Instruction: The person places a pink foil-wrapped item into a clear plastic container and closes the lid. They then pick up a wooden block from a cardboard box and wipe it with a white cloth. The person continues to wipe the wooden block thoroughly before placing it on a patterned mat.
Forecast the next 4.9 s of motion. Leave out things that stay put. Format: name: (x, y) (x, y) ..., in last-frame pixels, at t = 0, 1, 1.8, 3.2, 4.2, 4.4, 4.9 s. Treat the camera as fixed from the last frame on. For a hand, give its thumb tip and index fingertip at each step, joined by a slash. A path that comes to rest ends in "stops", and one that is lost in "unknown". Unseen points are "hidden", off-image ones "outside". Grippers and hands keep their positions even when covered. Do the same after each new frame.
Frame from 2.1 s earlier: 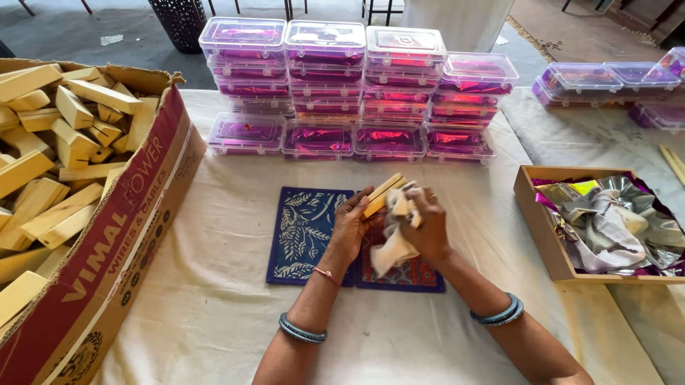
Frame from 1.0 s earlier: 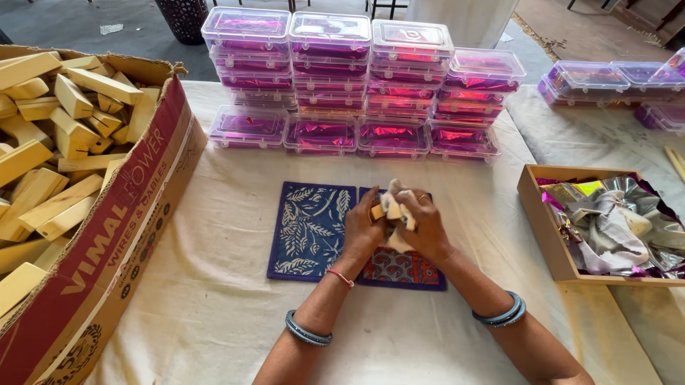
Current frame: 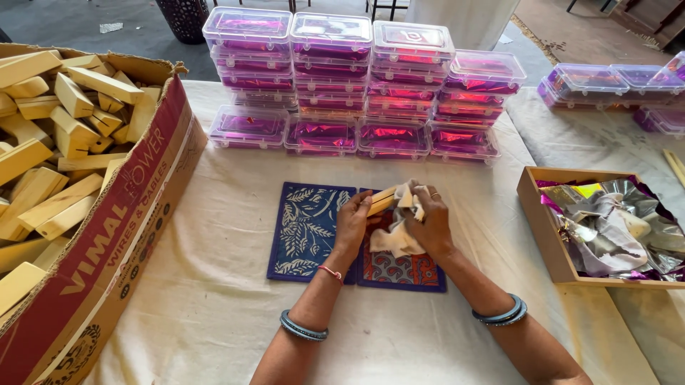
slotted wooden block: (382, 200) (399, 193) (387, 199) (385, 200) (379, 215) (383, 193) (386, 207)
white wiping cloth: (400, 225) (392, 215) (410, 221) (405, 215) (399, 205) (377, 226) (407, 214)
left hand: (370, 197)/(374, 192) (371, 196)/(380, 193) (371, 190)/(379, 190) (371, 197)/(381, 189) (374, 199)/(386, 184) (363, 184)/(382, 175) (382, 191)/(393, 186)
right hand: (404, 209)/(410, 184) (395, 225)/(388, 198) (413, 201)/(420, 182) (403, 197)/(411, 179) (398, 212)/(396, 185) (380, 239)/(372, 213) (406, 205)/(412, 189)

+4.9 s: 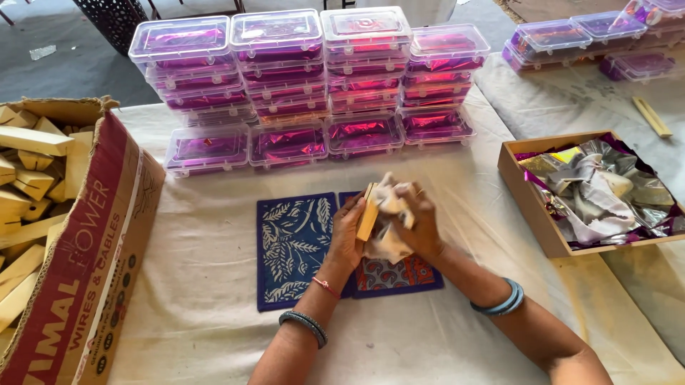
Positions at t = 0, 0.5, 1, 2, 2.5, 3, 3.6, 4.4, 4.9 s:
slotted wooden block: (368, 214) (368, 215) (368, 215) (359, 206) (366, 199) (369, 220) (364, 218) (368, 245) (352, 229)
white wiping cloth: (391, 218) (391, 217) (393, 218) (365, 244) (373, 230) (393, 220) (379, 226) (387, 231) (368, 229)
left hand: (361, 198)/(371, 190) (360, 198)/(373, 189) (362, 199)/(373, 200) (346, 196)/(360, 196) (355, 193)/(370, 198) (357, 198)/(373, 201) (356, 195)/(369, 188) (368, 202)/(354, 179) (329, 190)/(329, 178)
right hand: (388, 209)/(391, 191) (387, 217)/(382, 194) (386, 210)/(388, 195) (363, 257)/(357, 237) (370, 240)/(367, 219) (380, 212)/(382, 199) (372, 232)/(370, 213) (373, 225)/(371, 206) (360, 240)/(359, 216)

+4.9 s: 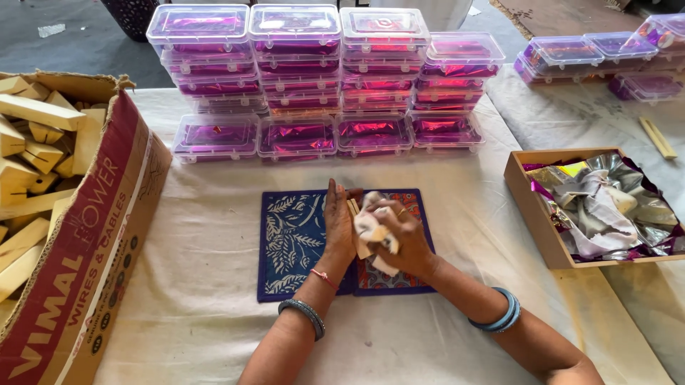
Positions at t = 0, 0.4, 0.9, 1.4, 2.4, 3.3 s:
slotted wooden block: (358, 228) (371, 235) (343, 211) (366, 237) (382, 199) (346, 196)
white wiping cloth: (376, 229) (382, 219) (364, 240) (383, 219) (403, 222) (391, 228)
left hand: (338, 188)/(337, 176) (354, 193)/(378, 184) (325, 184)/(344, 174) (359, 191)/(387, 188) (369, 195)/(381, 193) (340, 209)/(338, 178)
right hand: (367, 239)/(367, 215) (376, 233)/(370, 208) (364, 258)/(351, 238) (374, 225)/(371, 204) (408, 195)/(411, 180) (388, 202)/(392, 191)

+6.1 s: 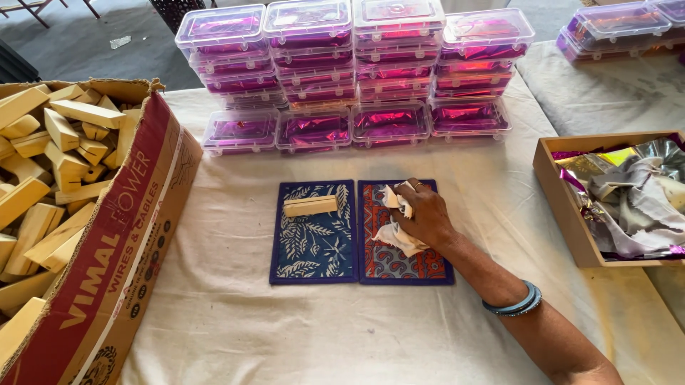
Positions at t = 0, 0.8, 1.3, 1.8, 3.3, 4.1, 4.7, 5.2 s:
rounded wooden block: hidden hidden (271, 234) (395, 225) (391, 226) (391, 226) (394, 222) (392, 228)
white wiping cloth: (398, 222) (391, 220) (399, 218) (419, 211) (396, 227) (407, 217) (421, 221) (398, 224)
right hand: (394, 213)/(395, 189) (381, 217)/(382, 195) (397, 201)/(398, 181) (414, 182)/(417, 174) (392, 237)/(389, 227) (397, 214)/(394, 200) (411, 225)/(409, 212) (392, 232)/(389, 220)

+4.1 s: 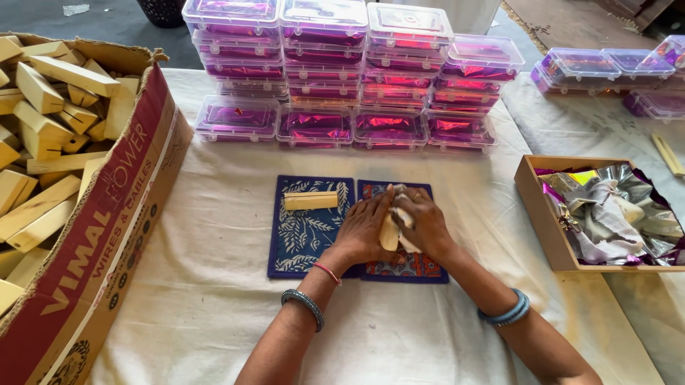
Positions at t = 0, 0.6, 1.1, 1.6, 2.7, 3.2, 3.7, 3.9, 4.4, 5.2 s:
rounded wooden block: (390, 227) (392, 223) (389, 229) (389, 227) (402, 210) (391, 213) (411, 208) (395, 219) stops
white wiping cloth: (405, 219) (419, 224) (398, 225) (397, 223) (431, 214) (415, 217) (398, 222) (408, 219) stops
left hand: (403, 265)/(388, 185) (403, 267)/(392, 186) (401, 261)/(389, 187) (403, 260)/(389, 188) (389, 207)/(382, 194) (397, 216)/(389, 202) (393, 234)/(393, 218) stops
right hand: (395, 216)/(393, 201) (408, 227)/(408, 214) (391, 232)/(389, 220) (394, 228)/(391, 216) (430, 197)/(431, 190) (412, 211)/(414, 198) (395, 224)/(398, 210) (408, 215)/(408, 202) stops

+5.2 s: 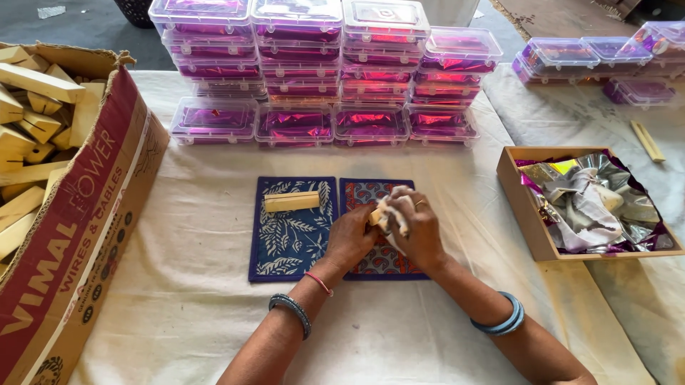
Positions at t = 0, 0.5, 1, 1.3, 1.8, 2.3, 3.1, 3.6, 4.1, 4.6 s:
rounded wooden block: (378, 215) (385, 211) (374, 217) (385, 211) (381, 214) (377, 212) (395, 203) (389, 210) (383, 210) (375, 211)
white wiping cloth: (395, 216) (409, 216) (386, 216) (408, 216) (401, 216) (394, 216) (382, 223) (383, 222) (407, 213) (392, 215)
left hand: (380, 229)/(377, 214) (382, 227)/(379, 209) (381, 234)/(375, 215) (382, 227)/(379, 209) (385, 228)/(377, 213) (383, 222)/(374, 213) (365, 199)/(383, 216) (364, 200)/(383, 217) (369, 200)/(381, 222) (362, 201)/(378, 213)
right hand: (391, 214)/(391, 200) (406, 199)/(408, 190) (382, 222)/(381, 205) (405, 197)/(408, 189) (393, 211)/(393, 197) (389, 211)/(391, 198) (377, 232)/(375, 217) (380, 222)/(380, 209) (401, 202)/(403, 189) (387, 220)/(387, 204)

